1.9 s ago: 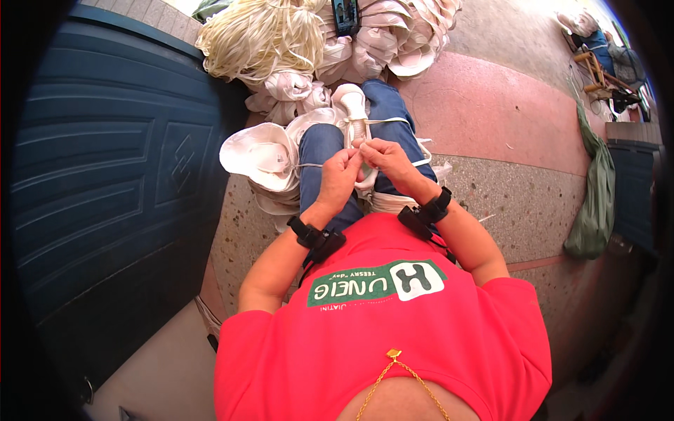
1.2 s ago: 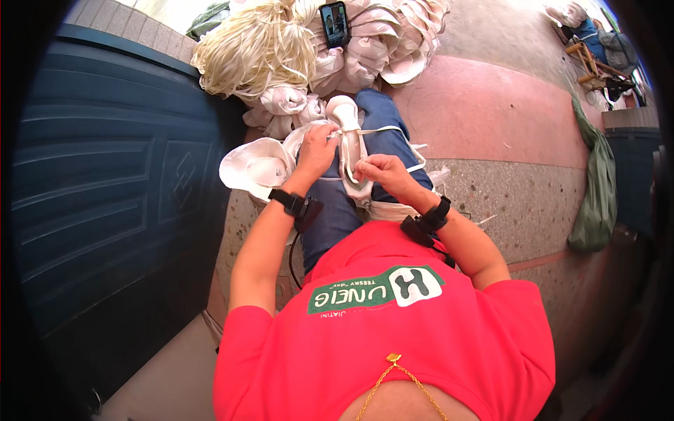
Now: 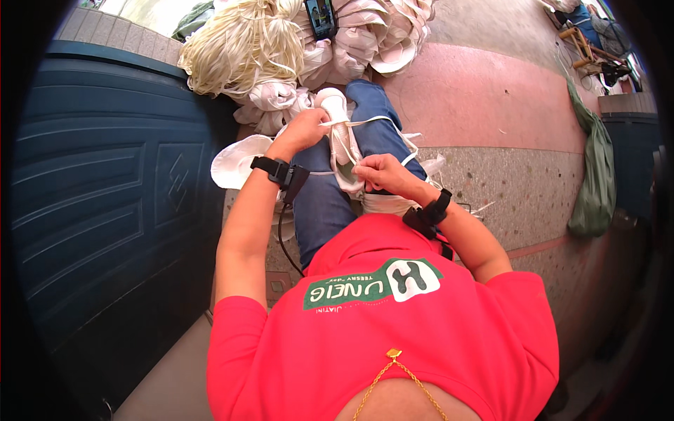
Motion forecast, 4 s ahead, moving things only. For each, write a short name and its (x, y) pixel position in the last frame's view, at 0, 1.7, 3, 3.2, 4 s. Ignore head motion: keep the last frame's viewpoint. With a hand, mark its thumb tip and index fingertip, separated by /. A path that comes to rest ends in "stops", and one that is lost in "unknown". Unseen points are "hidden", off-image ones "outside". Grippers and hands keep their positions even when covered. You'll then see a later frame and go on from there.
cream flat shoelace: (354, 126) (504, 119) (353, 134) (347, 131) (339, 129)
left hand: (328, 126)/(324, 120) (331, 104)/(329, 98) (332, 107)/(331, 106) stops

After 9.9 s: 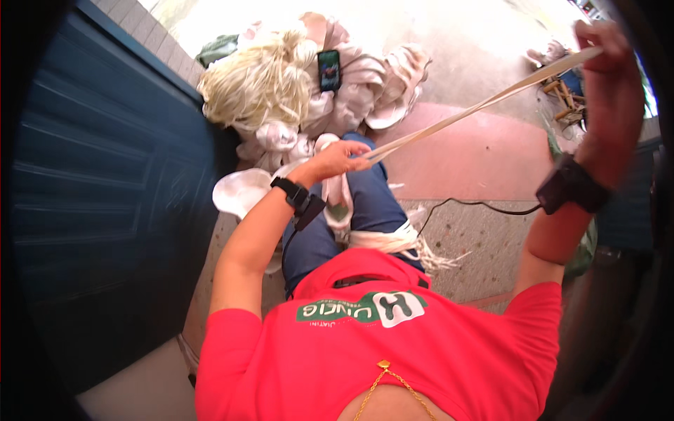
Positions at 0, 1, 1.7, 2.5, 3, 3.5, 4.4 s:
cream flat shoelace: (474, 108) (364, 29) (202, 80) (287, 157) (355, 176) (334, 174) (331, 174)
thin metal lacing tool: hidden outside hidden (185, 157) (205, 176) hidden hidden
left hand: (361, 158)/(361, 147) outside/(382, 6) unknown

